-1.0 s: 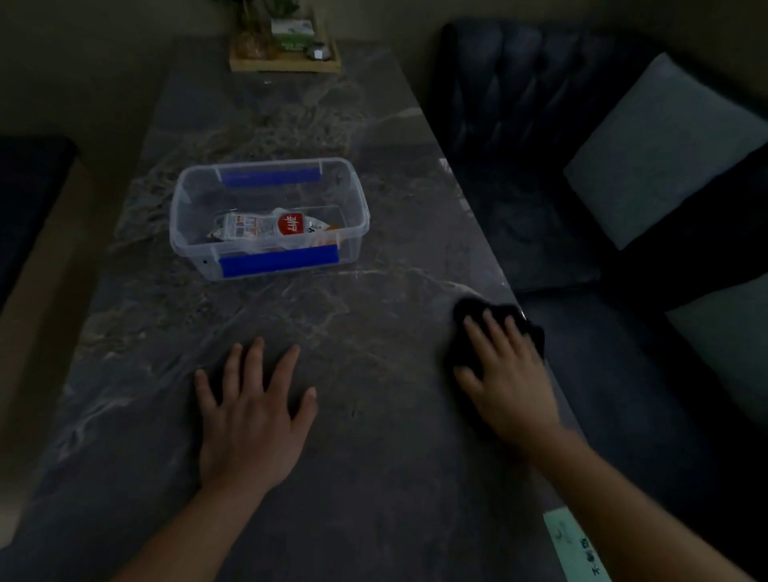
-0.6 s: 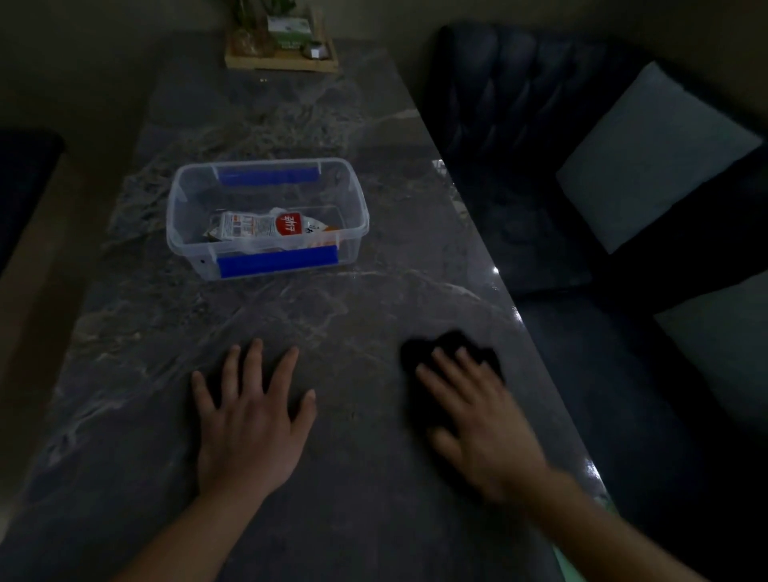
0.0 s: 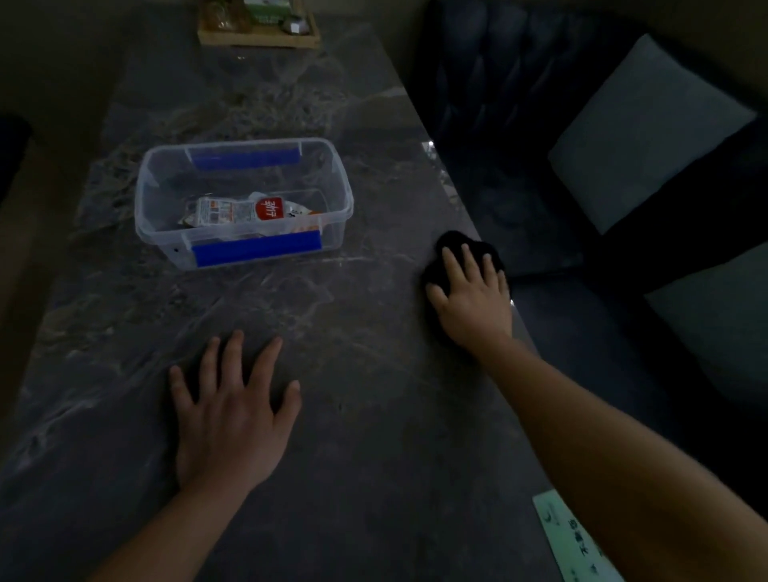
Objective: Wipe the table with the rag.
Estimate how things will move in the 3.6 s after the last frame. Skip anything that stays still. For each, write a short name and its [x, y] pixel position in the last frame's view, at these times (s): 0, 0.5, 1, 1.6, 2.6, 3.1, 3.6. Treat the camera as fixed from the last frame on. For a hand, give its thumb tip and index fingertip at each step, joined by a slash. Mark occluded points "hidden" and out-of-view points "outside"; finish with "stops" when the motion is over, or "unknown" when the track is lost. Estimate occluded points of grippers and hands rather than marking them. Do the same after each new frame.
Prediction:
black rag: [463, 276] [480, 333] [473, 390] [320, 381] [204, 453] [287, 406] [436, 314]
left hand: [292, 386]/[271, 348] [292, 383]/[270, 342] [256, 404]/[250, 369] [129, 528]/[135, 467] [115, 541]/[86, 459] [319, 457]/[289, 375] [454, 345]/[441, 292]
right hand: [433, 283]/[449, 249] [433, 334]/[462, 295] [427, 411]/[444, 360] [270, 410]/[293, 348] [212, 469]/[216, 397] [427, 454]/[442, 389] [421, 451]/[438, 397]

